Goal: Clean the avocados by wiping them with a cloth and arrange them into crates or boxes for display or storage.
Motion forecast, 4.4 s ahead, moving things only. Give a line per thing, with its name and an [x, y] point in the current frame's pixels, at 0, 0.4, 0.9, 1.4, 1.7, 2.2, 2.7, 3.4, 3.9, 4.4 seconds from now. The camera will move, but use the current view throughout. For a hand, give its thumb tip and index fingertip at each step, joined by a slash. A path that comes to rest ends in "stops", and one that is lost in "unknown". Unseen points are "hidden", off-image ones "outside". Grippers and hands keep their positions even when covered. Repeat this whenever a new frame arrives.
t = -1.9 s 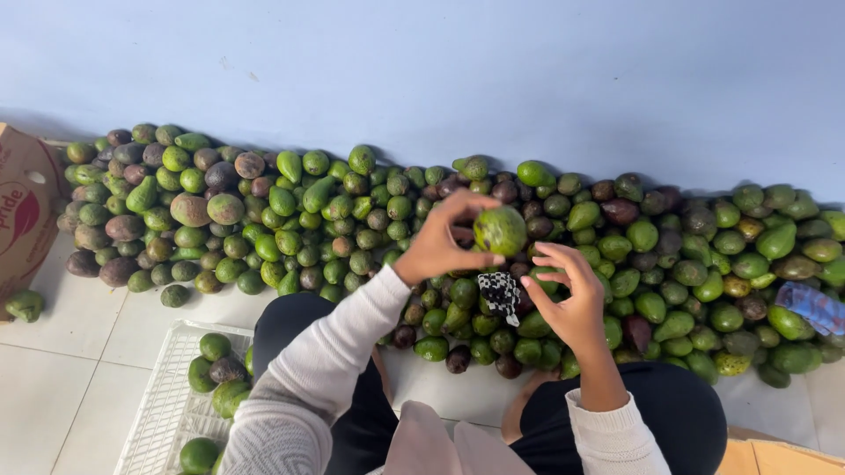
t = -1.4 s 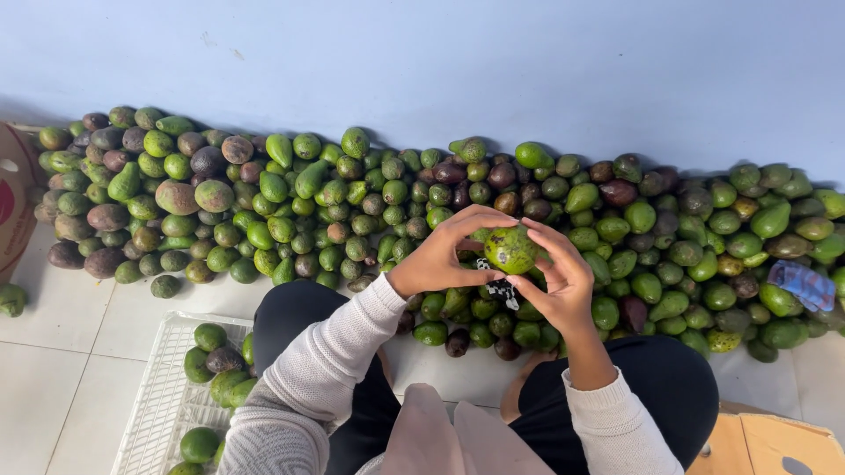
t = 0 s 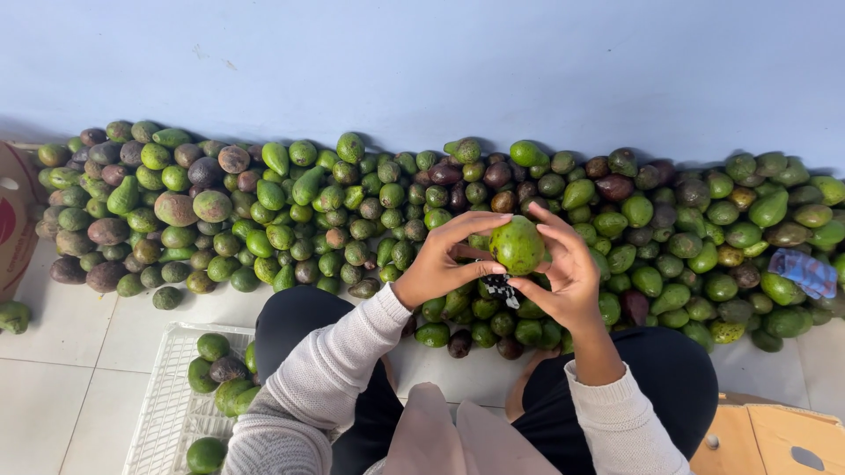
left hand: [504, 266]/[508, 216] [506, 264]/[508, 208] [502, 270]/[504, 214] [498, 274]/[501, 215] [500, 273]/[504, 222] [506, 285]/[508, 221] [505, 282]/[505, 220] stops
right hand: [508, 276]/[536, 224] [510, 274]/[536, 226] [509, 270]/[537, 226] [512, 274]/[534, 230] [506, 275]/[532, 230] [514, 274]/[532, 227] [513, 278]/[535, 231] [505, 275]/[527, 230] [531, 267]/[539, 230] [507, 279]/[535, 226]

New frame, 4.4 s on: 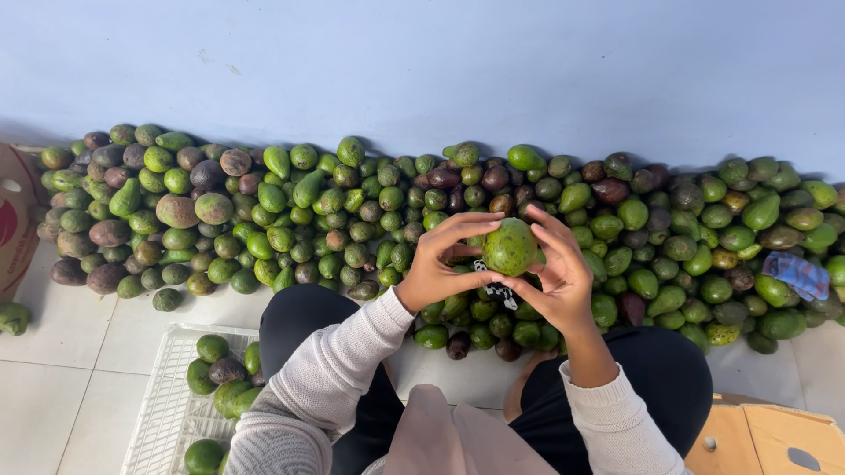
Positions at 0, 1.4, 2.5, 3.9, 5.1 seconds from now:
large bright green avocado: [510, 247] [508, 243] [466, 206] [472, 214] [473, 224]
black and white checkered cloth: [496, 289] [496, 289] [499, 246] [489, 230] [497, 227]
left hand: [504, 275]/[500, 222] [506, 271]/[505, 213] [467, 226]/[451, 181] [472, 243]/[465, 194] [483, 251]/[471, 196]
right hand: [505, 277]/[533, 225] [527, 254]/[526, 220] [507, 237]/[517, 224] [500, 243]/[491, 227] [510, 246]/[507, 223]

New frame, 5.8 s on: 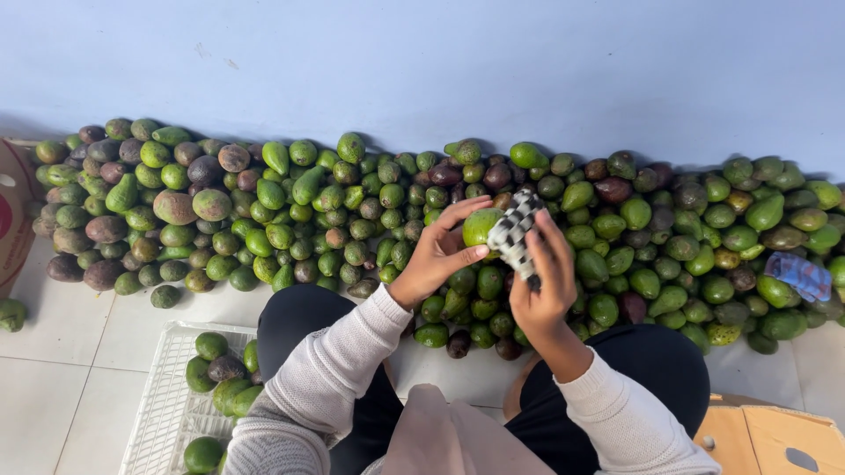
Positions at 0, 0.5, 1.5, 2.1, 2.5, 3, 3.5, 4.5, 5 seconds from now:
large bright green avocado: [486, 231] [478, 226] [492, 239] [488, 214] [483, 214] [475, 209] [477, 215] [481, 210] [485, 210]
black and white checkered cloth: [516, 232] [506, 243] [534, 232] [516, 238] [515, 237] [501, 240] [506, 243] [521, 231] [526, 228]
left hand: [489, 246]/[489, 201] [477, 239]/[476, 200] [495, 269]/[489, 188] [480, 229]/[477, 192] [484, 239]/[475, 193] [478, 230]/[471, 182] [481, 238]/[475, 183] [459, 211]/[476, 180] [466, 216]/[480, 194]
right hand: [525, 251]/[529, 230] [516, 262]/[514, 244] [538, 245]/[554, 219] [524, 256]/[529, 237] [522, 256]/[527, 234] [511, 258]/[509, 235] [517, 263]/[513, 246] [532, 250]/[531, 227] [535, 244]/[541, 218]

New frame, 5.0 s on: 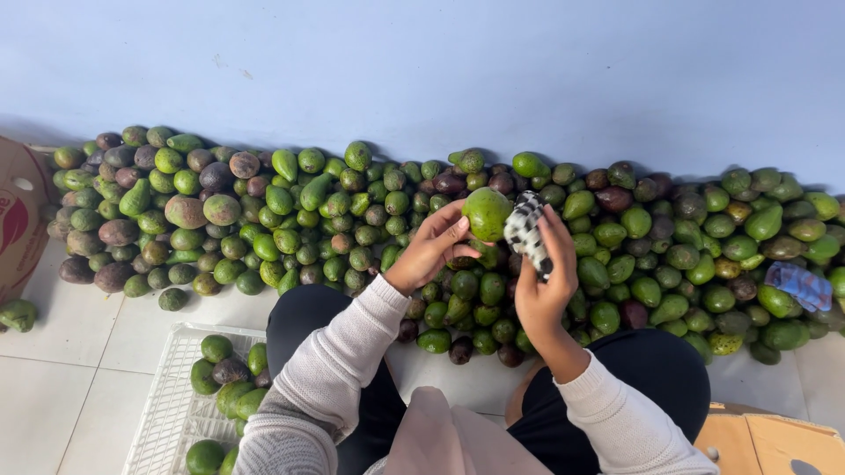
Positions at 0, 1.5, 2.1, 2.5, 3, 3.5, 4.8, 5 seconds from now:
black and white checkered cloth: [527, 230] [530, 227] [516, 239] [511, 237] [521, 233] [520, 236] [534, 228] [528, 238]
left hand: [469, 219]/[482, 198] [477, 235]/[481, 198] [476, 231]/[477, 207] [480, 236]/[474, 206] [479, 230]/[476, 195] [479, 232]/[477, 194] [488, 256]/[481, 202] [485, 243]/[484, 199]
right hand: [535, 245]/[541, 220] [536, 239]/[545, 216] [525, 255]/[520, 237] [520, 255]/[521, 234] [527, 249]/[530, 228] [526, 253]/[531, 236] [542, 243]/[548, 221] [533, 257]/[542, 236]

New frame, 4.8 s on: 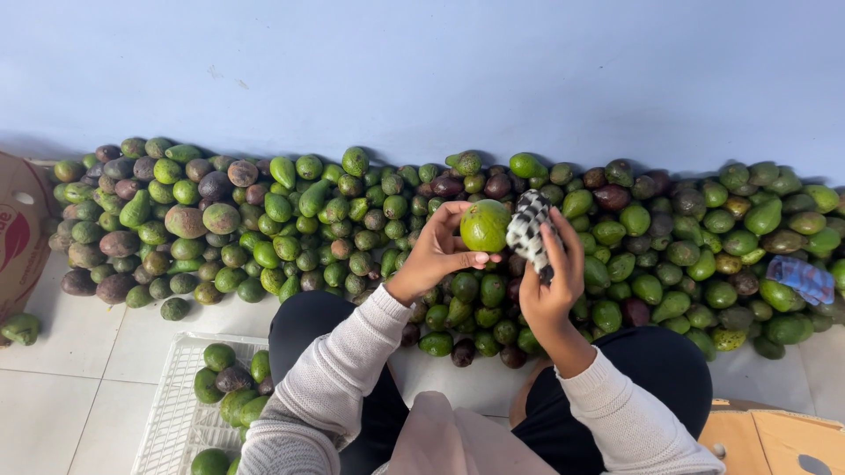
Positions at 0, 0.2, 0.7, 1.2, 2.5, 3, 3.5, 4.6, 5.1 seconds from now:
large bright green avocado: [486, 226] [488, 224] [487, 230] [478, 228] [483, 232] [483, 230] [482, 234] [473, 217] [293, 203]
black and white checkered cloth: [531, 231] [524, 241] [526, 243] [508, 239] [519, 241] [524, 240] [522, 242] [493, 283] [484, 278]
left hand: [486, 260]/[478, 206] [482, 247]/[481, 202] [478, 245]/[483, 212] [481, 241]/[482, 202] [475, 240]/[480, 210] [466, 233]/[479, 212] [471, 241]/[480, 213] [468, 229]/[467, 212] [293, 214]/[269, 204]
right hand: [539, 246]/[544, 224] [531, 260]/[538, 239] [537, 259]/[540, 238] [520, 258]/[520, 235] [532, 256]/[527, 237] [535, 257]/[534, 237] [532, 259]/[532, 241] [477, 304]/[491, 274] [470, 282]/[485, 265]

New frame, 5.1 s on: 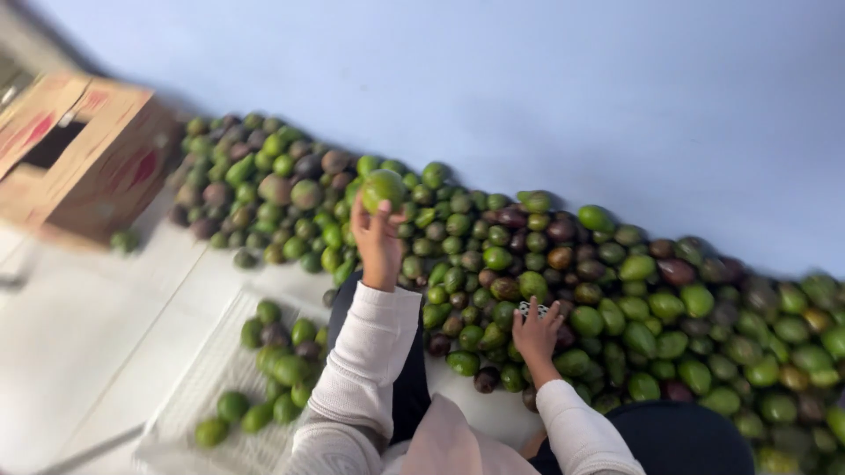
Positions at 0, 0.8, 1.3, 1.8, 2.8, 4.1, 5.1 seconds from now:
large bright green avocado: [383, 191] [250, 383] stops
small dark green avocado: hidden hidden hidden hidden [442, 271] [540, 264] [539, 257]
left hand: [385, 199]/[367, 185] [257, 388]/[267, 387] [286, 290]/[289, 285] [481, 247]/[472, 225] [459, 294]/[452, 271] [535, 284]/[543, 241] [533, 267]/[541, 225]
right hand: [517, 310]/[535, 299] [516, 314]/[529, 302] [516, 310]/[530, 299] [520, 314]/[532, 300] [497, 314]/[505, 293] [535, 283]/[551, 249] [535, 282]/[555, 241]

